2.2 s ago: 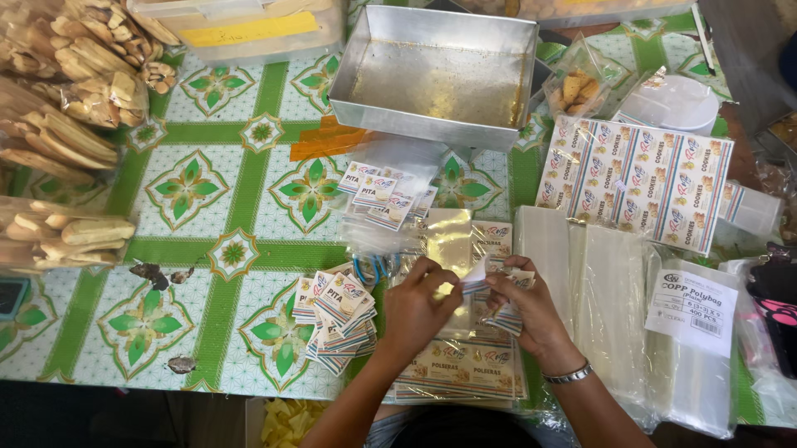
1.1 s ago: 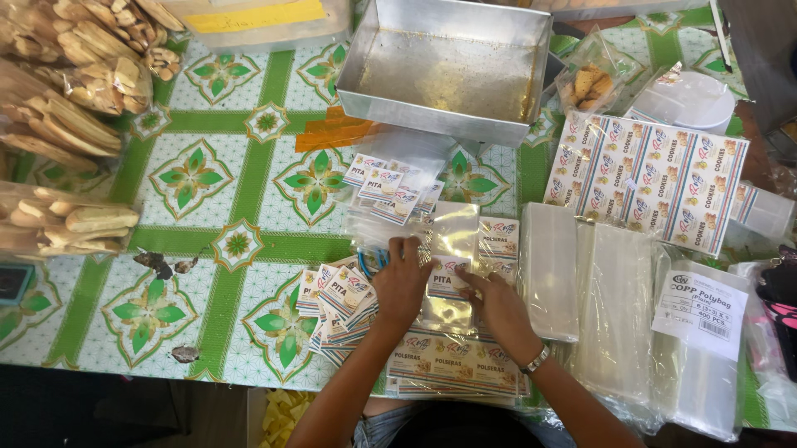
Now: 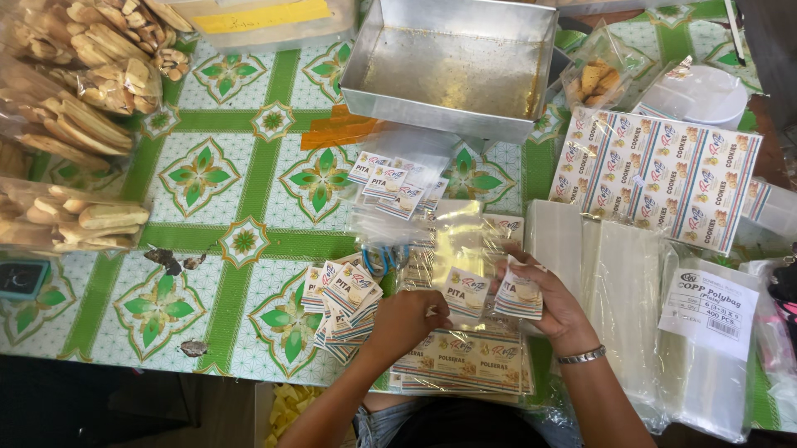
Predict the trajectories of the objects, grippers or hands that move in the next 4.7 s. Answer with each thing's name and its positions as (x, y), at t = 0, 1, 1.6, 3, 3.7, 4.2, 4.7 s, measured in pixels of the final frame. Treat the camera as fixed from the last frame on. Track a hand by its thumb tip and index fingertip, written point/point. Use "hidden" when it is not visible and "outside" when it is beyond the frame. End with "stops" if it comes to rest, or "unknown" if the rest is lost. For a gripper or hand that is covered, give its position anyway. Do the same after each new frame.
clear plastic bag: (467, 279) (371, 191) stops
PITA sticker label: (464, 292) (368, 199) stops
PITA sticker label: (519, 291) (498, 290) (497, 296) (487, 281) (495, 278) (463, 273) (455, 273)
crumpled yellow sticker backing paper: hidden (420, 269) (443, 284) (467, 285) (388, 273) (418, 279) hidden
left hand: (451, 323)/(444, 315) (442, 263)/(445, 256) (473, 296)/(470, 291) (475, 289)/(466, 283) (422, 271)/(411, 260) (447, 275)/(442, 270) (444, 281)/(435, 276)
right hand: (516, 267)/(506, 249) (485, 286)/(484, 277) (480, 297)/(481, 295) (480, 286)/(491, 262) (517, 285)/(526, 271) (477, 283)/(491, 264) (463, 282)/(471, 270)

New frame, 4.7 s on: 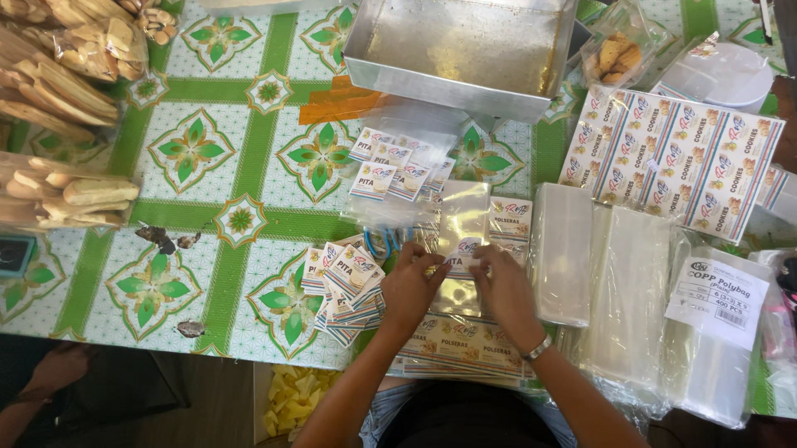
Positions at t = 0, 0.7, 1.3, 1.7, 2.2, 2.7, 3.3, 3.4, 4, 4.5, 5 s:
clear plastic bag: (462, 246) (462, 246) (467, 259) (411, 219) (379, 181) (347, 179) stops
PITA sticker label: (462, 259) (460, 259) (463, 269) (404, 218) (373, 188) (347, 180) stops
PITA sticker label: hidden hidden (527, 280) (531, 282) (516, 290) (502, 286) (506, 285) (506, 285) (507, 276) (509, 274) (474, 261)
crumpled yellow sticker backing paper: hidden hidden (439, 292) (348, 244) (342, 226) (377, 245) (451, 276) (453, 274) (463, 277) (443, 269) (424, 261)
left hand: (450, 267)/(441, 262) (458, 327)/(455, 296) (457, 301)/(450, 297) (376, 229)/(377, 218) (355, 220)/(363, 210) (380, 243)/(385, 233) (482, 282)/(478, 276) (482, 282)/(478, 276) (478, 287)/(477, 275) (476, 270)/(472, 261) (413, 246)/(416, 245)
right hand: (469, 268)/(477, 256) (482, 273)/(469, 254) (523, 259)/(516, 231) (523, 256)/(513, 235) (504, 265)/(505, 241) (489, 273)/(501, 238) (489, 286)/(496, 245) (490, 285)/(497, 243) (489, 283)/(499, 236) (489, 274)/(510, 228) (509, 272)/(525, 242)

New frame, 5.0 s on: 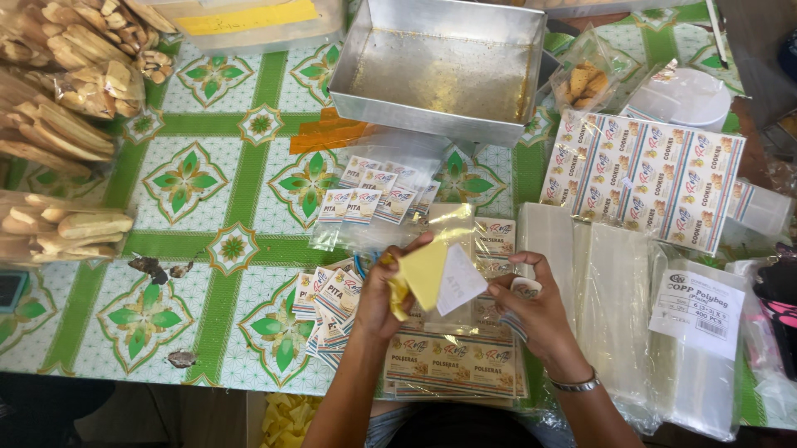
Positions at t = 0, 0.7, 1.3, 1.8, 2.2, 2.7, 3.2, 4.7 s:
clear plastic bag: (452, 255) (452, 255) (452, 255) (452, 255) (452, 255) (452, 255) (448, 273) (358, 176)
PITA sticker label: (460, 280) (460, 287) (456, 275) (449, 277) (448, 279) (449, 278) (448, 281) (357, 179)
crumpled yellow sticker backing paper: (411, 281) (416, 298) (411, 287) (414, 280) hidden hidden hidden (417, 287)
left hand: (400, 267)/(402, 266) (440, 288)/(433, 283) (432, 284)/(427, 278) (428, 281)/(422, 281) (431, 273)/(408, 257) (437, 322)/(443, 303) (437, 330)/(443, 319) (429, 273)/(440, 251)
right hand: (494, 289)/(509, 259) (478, 284)/(487, 267) (470, 281)/(485, 262) (462, 286)/(483, 276) (458, 288)/(467, 265) (461, 289)/(466, 264) (467, 278)/(488, 241) (467, 300)/(471, 289)

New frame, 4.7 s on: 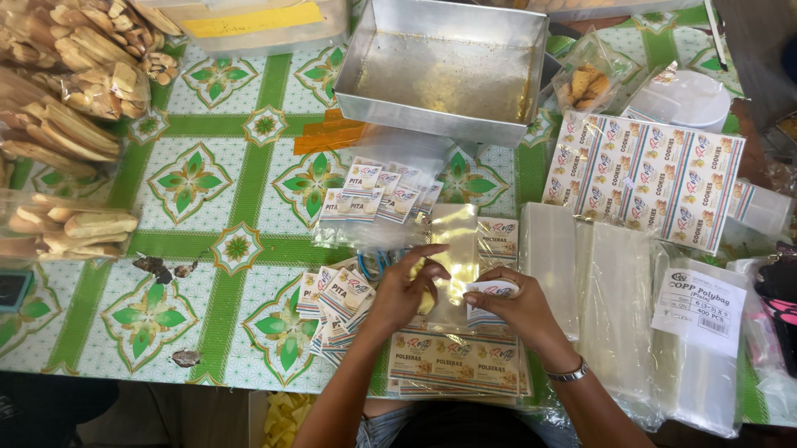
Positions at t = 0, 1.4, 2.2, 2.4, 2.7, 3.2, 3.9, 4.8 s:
PITA sticker label: (491, 299) (487, 297) (498, 290) (476, 278) (506, 283) (464, 276) (451, 278) (451, 281)
PITA sticker label: hidden hidden hidden (530, 278) (540, 301) (508, 282) hidden hidden
crumpled yellow sticker backing paper: (421, 286) (451, 300) (451, 290) (432, 284) (388, 290) (421, 283) hidden hidden
left hand: (433, 272)/(444, 250) (464, 310)/(461, 300) (465, 294)/(461, 284) (434, 275)/(434, 271) (395, 258)/(394, 252) (445, 280)/(440, 274) (434, 286)/(421, 272) (444, 341)/(448, 315)
right hand: (471, 299)/(475, 288) (475, 304)/(473, 295) (479, 289)/(498, 255) (502, 284)/(520, 255) (529, 287)/(538, 265) (479, 285)/(499, 256) (459, 293)/(467, 266) outside

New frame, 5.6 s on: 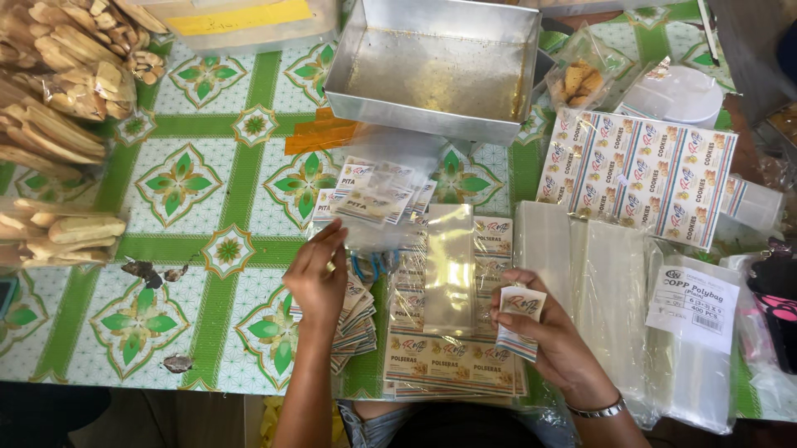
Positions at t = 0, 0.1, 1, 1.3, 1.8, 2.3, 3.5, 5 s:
PITA sticker label: (372, 204) (377, 209) (376, 188) stops
PITA sticker label: (519, 320) (517, 320) (493, 304) (493, 305) (495, 302) (488, 296) (487, 298) (456, 284)
crumpled yellow sticker backing paper: (330, 266) (341, 269) (438, 295) (439, 296) (443, 298) (441, 292) (443, 296) (421, 292)
left hand: (335, 242)/(343, 231) (350, 245)/(359, 229) (473, 305)/(471, 295) (473, 307)/(469, 299) (466, 306)/(468, 294) (460, 298)/(458, 286) (463, 297)/(461, 288) (441, 288)/(435, 283)
right hand: (505, 316)/(505, 280) (503, 308)/(495, 283) (480, 303)/(482, 293) (479, 309)/(477, 300) (478, 306)/(478, 295) (472, 298)/(475, 279) (474, 302)/(474, 292) (469, 292)/(471, 282)

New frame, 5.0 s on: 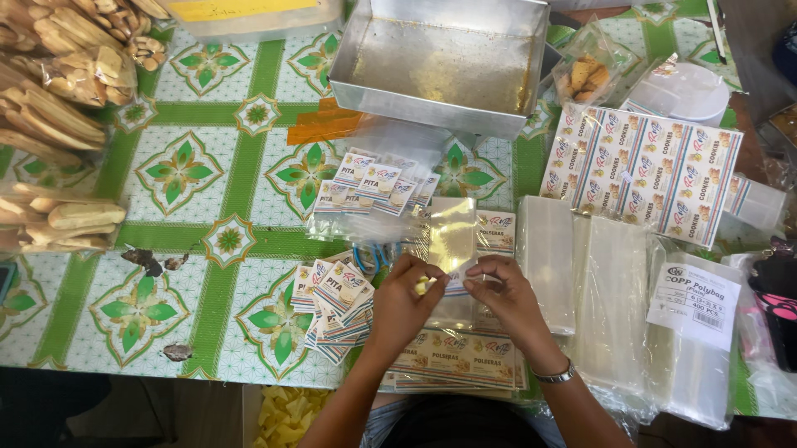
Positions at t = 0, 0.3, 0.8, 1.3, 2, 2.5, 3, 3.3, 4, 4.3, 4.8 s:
clear plastic bag: (452, 258) (452, 258) (452, 258) (452, 258) (452, 258) (453, 264) (398, 234) (379, 186) (374, 169) stops
PITA sticker label: (458, 277) (450, 269) (449, 275) (448, 273) (449, 268) (449, 275) (394, 237) (375, 191) (372, 172) stops
crumpled yellow sticker backing paper: (423, 285) (409, 269) (418, 271) hidden hidden (429, 310) (357, 269) (337, 241) hidden hidden hidden
left hand: (443, 281)/(437, 276) (430, 268)/(424, 268) (433, 274)/(426, 273) (435, 248)/(423, 237) (441, 331)/(441, 324) (453, 320)/(436, 314) (381, 255)/(379, 243) (355, 227)/(348, 213) outside/(297, 424) (370, 312)/(350, 290) (363, 296)/(353, 294)
right hand: (471, 285)/(473, 276) (468, 279)/(482, 264) (462, 285)/(479, 271) (462, 289)/(464, 262) (430, 284)/(431, 252) (486, 267)/(484, 237) (477, 268)/(482, 239) (460, 276)/(477, 240) (445, 282)/(441, 273) (458, 284)/(454, 276) (448, 296)/(443, 290)

